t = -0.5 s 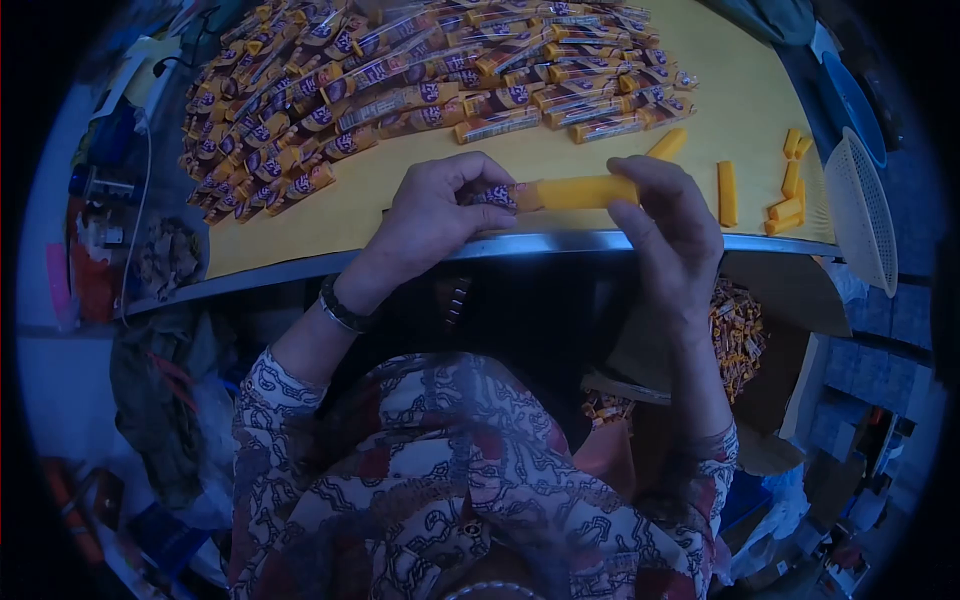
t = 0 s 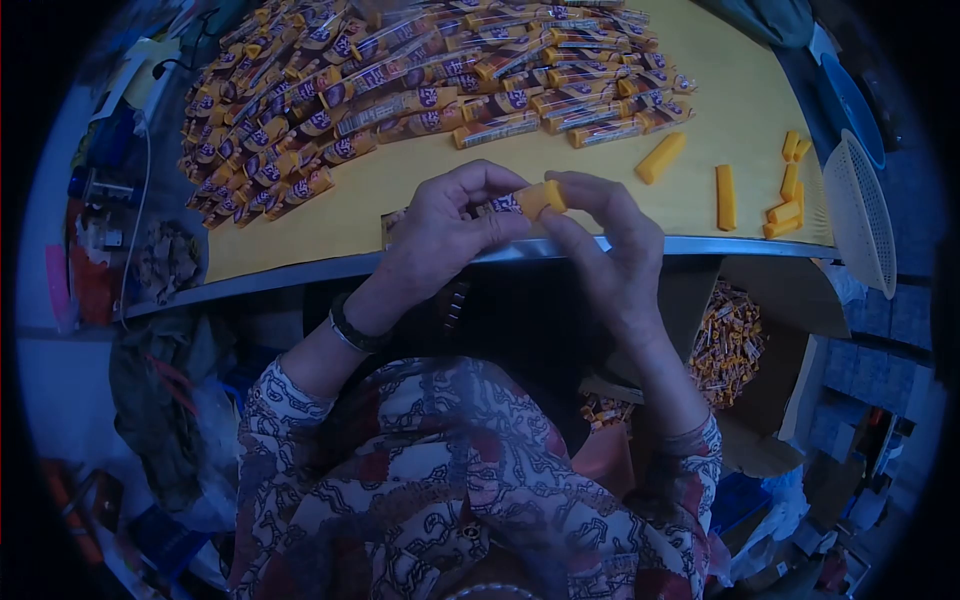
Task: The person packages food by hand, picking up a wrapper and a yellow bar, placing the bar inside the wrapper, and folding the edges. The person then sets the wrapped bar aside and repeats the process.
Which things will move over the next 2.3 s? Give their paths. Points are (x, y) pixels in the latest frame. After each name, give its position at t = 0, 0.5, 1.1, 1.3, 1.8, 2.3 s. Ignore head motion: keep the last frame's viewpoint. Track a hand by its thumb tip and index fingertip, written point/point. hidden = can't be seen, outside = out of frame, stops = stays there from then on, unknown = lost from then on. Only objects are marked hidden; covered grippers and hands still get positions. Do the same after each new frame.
orange and purple printed wrapper: (492, 207) (498, 204) (591, 11) (578, 0) hidden hidden
yellow food bar: (660, 157) (660, 157) (660, 157) (660, 157) (668, 156) (640, 178)
orange and purple printed wrapper: hidden hidden (435, 205) (435, 205) (431, 208) (453, 195)
left hand: (525, 221)/(530, 192) (528, 221)/(532, 192) (432, 233)/(426, 204) (433, 226)/(427, 191) (434, 218)/(426, 195) (459, 195)/(453, 196)
right hand: (549, 220)/(570, 186) (541, 212)/(552, 187) (653, 16)/(650, 21) outside/(633, 10) (682, 167)/(669, 148) (646, 188)/(639, 169)

